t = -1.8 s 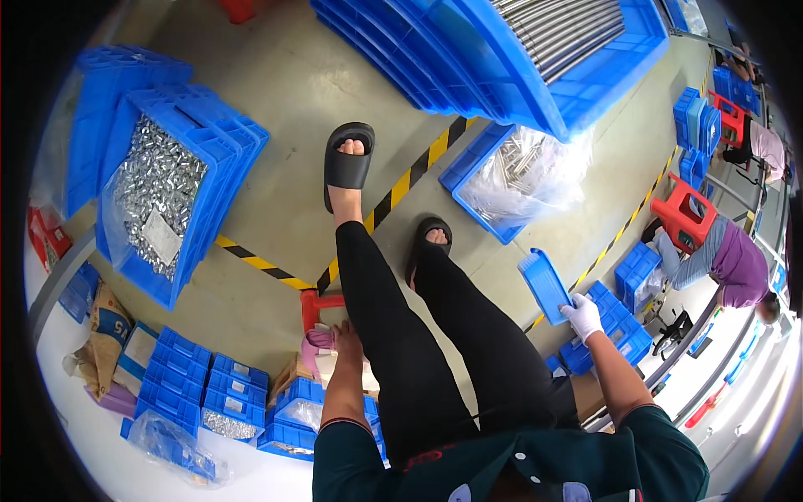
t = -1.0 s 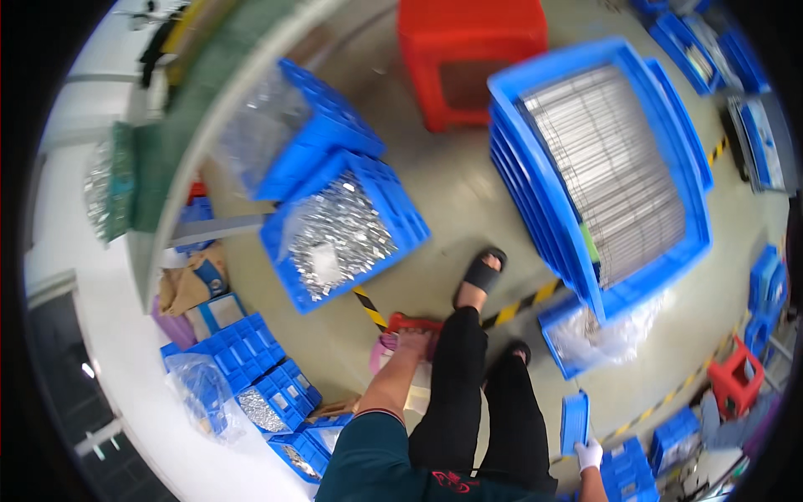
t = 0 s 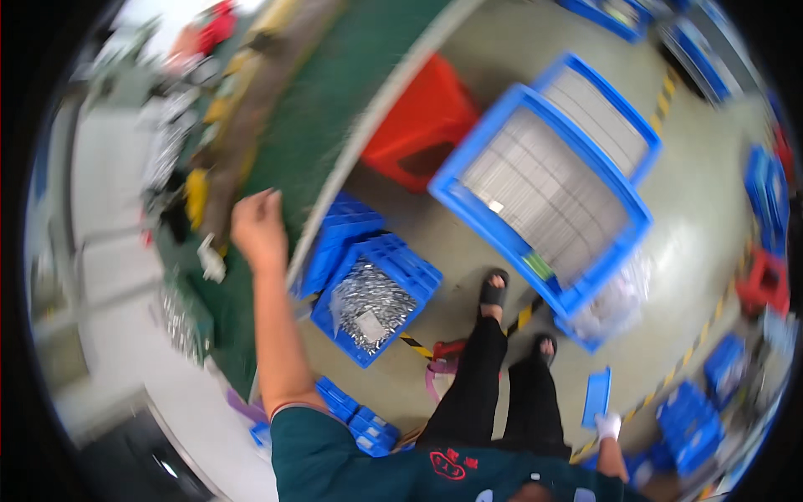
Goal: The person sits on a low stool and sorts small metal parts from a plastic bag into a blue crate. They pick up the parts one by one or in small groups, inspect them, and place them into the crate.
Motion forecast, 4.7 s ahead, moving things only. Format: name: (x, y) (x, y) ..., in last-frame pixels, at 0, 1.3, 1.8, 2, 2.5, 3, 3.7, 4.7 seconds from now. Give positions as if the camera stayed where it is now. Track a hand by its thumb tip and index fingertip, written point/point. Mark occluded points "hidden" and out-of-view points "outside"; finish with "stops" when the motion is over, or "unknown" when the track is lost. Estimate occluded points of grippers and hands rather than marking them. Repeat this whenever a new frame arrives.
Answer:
light blue plastic basket: (597, 398) (606, 363) (643, 347) (674, 284) (602, 284) (652, 301) (580, 225) (578, 227)
left hand: (273, 198)/(268, 194) (546, 343)/(546, 339) (568, 333)/(568, 331) (576, 337)/(576, 334) (577, 317)/(576, 313) (571, 318)/(570, 312) (573, 316)/(574, 311) (571, 329)/(570, 327)
right hand: (597, 417)/(603, 419) (580, 391)/(583, 392) (623, 369)/(627, 372) (651, 318)/(657, 318) (586, 326)/(590, 321) (623, 360)/(628, 358) (558, 294)/(560, 293) (609, 332)/(609, 332)

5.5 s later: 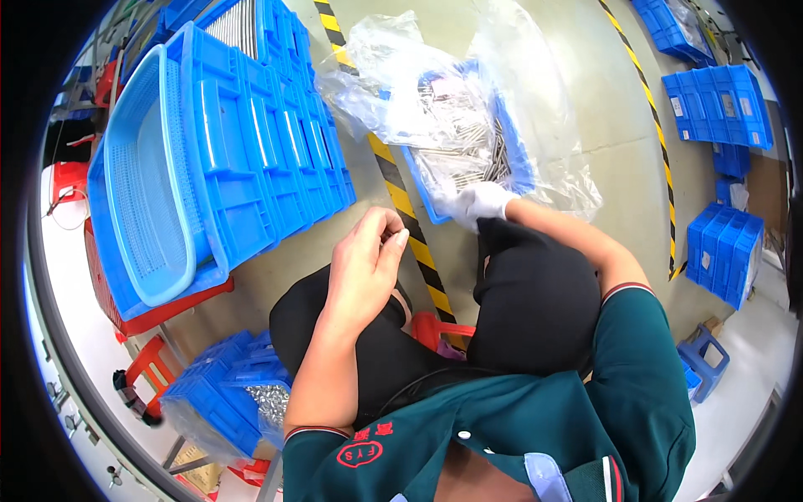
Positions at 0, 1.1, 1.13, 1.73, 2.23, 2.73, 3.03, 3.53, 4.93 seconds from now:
clear plastic bag with pink label and a few rods: (386, 82) (386, 82) (386, 82) (364, 65) (360, 82) (368, 55) (351, 68) (384, 45) (378, 21)
large clear plastic liner bag: (496, 144) (479, 145) (480, 145) (466, 142) stops
left hand: (401, 233)/(397, 232) (410, 240)/(403, 235) (412, 240)/(405, 235) (407, 244)/(401, 240) (405, 239)/(398, 236) (414, 232)/(406, 228) (406, 226)/(398, 222) (420, 228)/(413, 223) (427, 237)/(419, 233)
right hand: (464, 213)/(462, 203) (455, 67)/(466, 63) (458, 66)/(469, 60) (409, 74)/(419, 55) (384, 85)/(389, 64) (450, 47)/(442, 41) (462, 39)/(451, 25) outside (449, 53)/(450, 38)

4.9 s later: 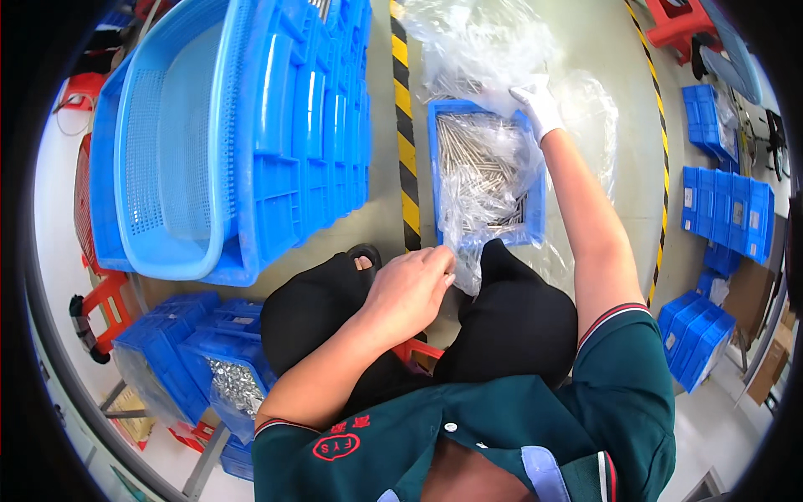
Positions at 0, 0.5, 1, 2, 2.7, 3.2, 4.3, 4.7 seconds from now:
large clear plastic liner bag: (508, 176) (506, 184) (493, 161) (501, 179) stops
short steel rod: hidden hidden hidden hidden (528, 198) (492, 276) (488, 254) (541, 224)
left hand: (448, 276)/(442, 269) (444, 279)/(438, 271) (441, 277)/(437, 270) (444, 271)/(441, 266) (471, 250)/(476, 240) (439, 317)/(459, 316) (476, 303)/(483, 281) (426, 275)/(445, 273)
right hand: (510, 93)/(515, 78) (500, 204)/(507, 215) (363, 147)/(358, 147) (498, 178)/(499, 174) (541, 210)/(525, 204) (500, 335)/(498, 313) (496, 323)/(491, 304) (557, 291)/(556, 274)

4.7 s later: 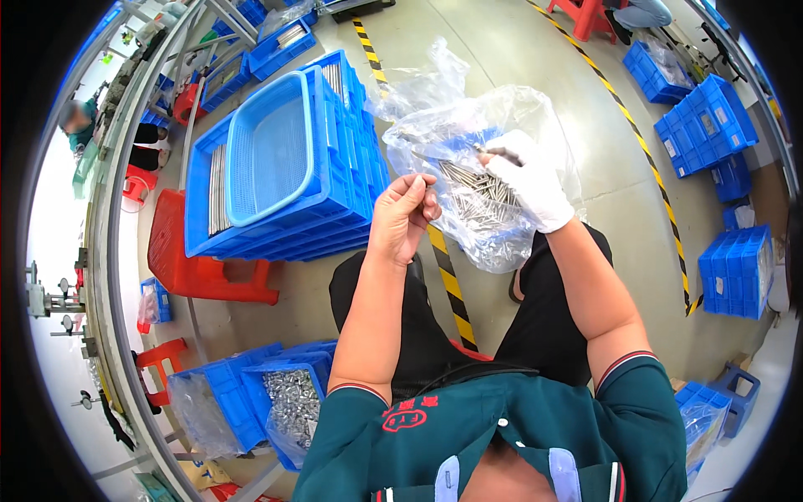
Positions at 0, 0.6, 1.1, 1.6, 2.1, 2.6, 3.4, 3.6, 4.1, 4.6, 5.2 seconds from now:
short steel rod: (484, 152) (468, 173) (478, 148) (287, 160) (288, 179) stops
bunch of short steel rods: hidden hidden hidden hidden hidden hidden (484, 181) (485, 145) (457, 174) (481, 137) (445, 185)
left hand: (418, 178)/(430, 179) (426, 182)/(431, 184) (411, 178)/(410, 181) (413, 184)/(411, 183) (413, 187)/(418, 188) (419, 193)/(426, 192) (421, 185)/(428, 185) (415, 179)/(420, 181) (410, 180)/(419, 180) (407, 166)/(415, 166) (407, 181)/(417, 182)
right hand: (488, 157)/(487, 154) (474, 166)/(470, 164) (481, 143)/(476, 144) (291, 156)/(284, 150) (506, 165)/(509, 164) (475, 184)/(475, 179) (492, 184)/(493, 188) (495, 152)/(496, 160) (478, 186)/(477, 198) (485, 155)/(485, 166) (451, 195)/(458, 193)

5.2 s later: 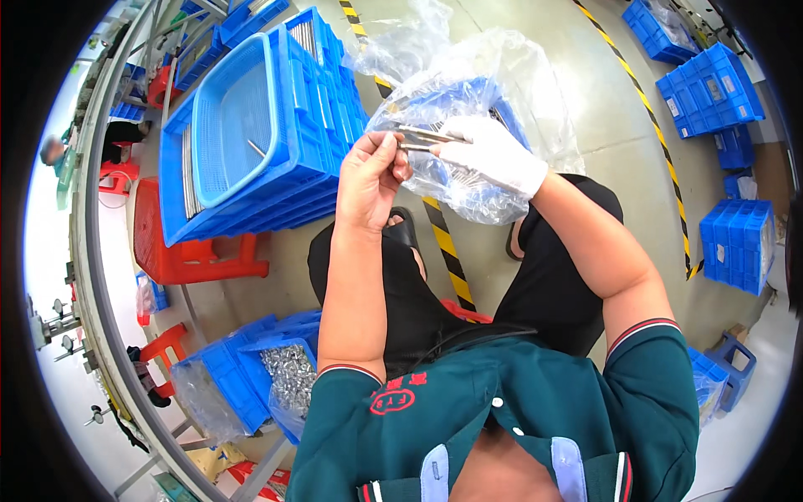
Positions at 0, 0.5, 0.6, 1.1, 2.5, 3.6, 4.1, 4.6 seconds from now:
left hand: (385, 137)/(397, 138) (398, 144)/(404, 147) (400, 145)/(405, 148) (407, 149)/(409, 150) (403, 149)/(413, 151) (398, 143)/(402, 138) (409, 148)/(408, 149) (415, 149)/(412, 147)

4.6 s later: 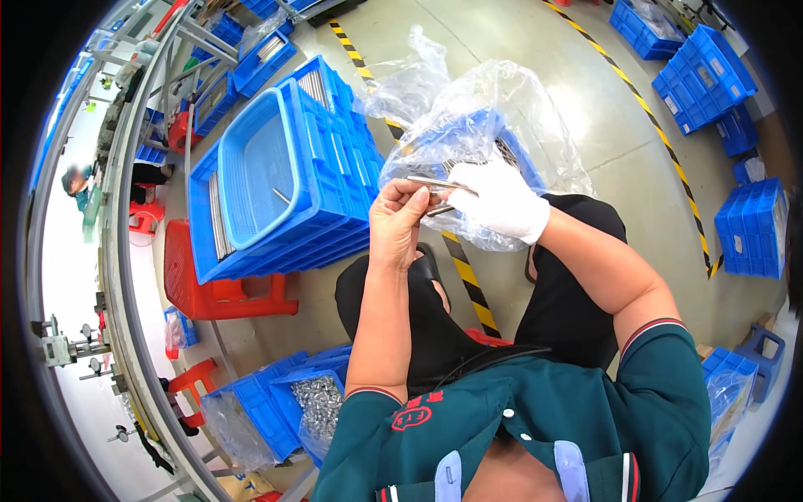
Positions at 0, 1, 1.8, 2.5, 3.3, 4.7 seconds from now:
bunch of short steel rods: (439, 191) (438, 192) (438, 188) (441, 204) (442, 201) (442, 164)
left hand: (422, 189)/(420, 188) (420, 195)/(424, 188) (389, 181)/(394, 179) (408, 193)/(409, 188) (408, 193)/(417, 188) (418, 174)/(431, 159)
right hand: (451, 195)/(460, 192) (450, 198)/(461, 200) (452, 194)/(460, 197) (452, 202)/(457, 213) (455, 205)/(461, 202) (428, 178)/(421, 174)

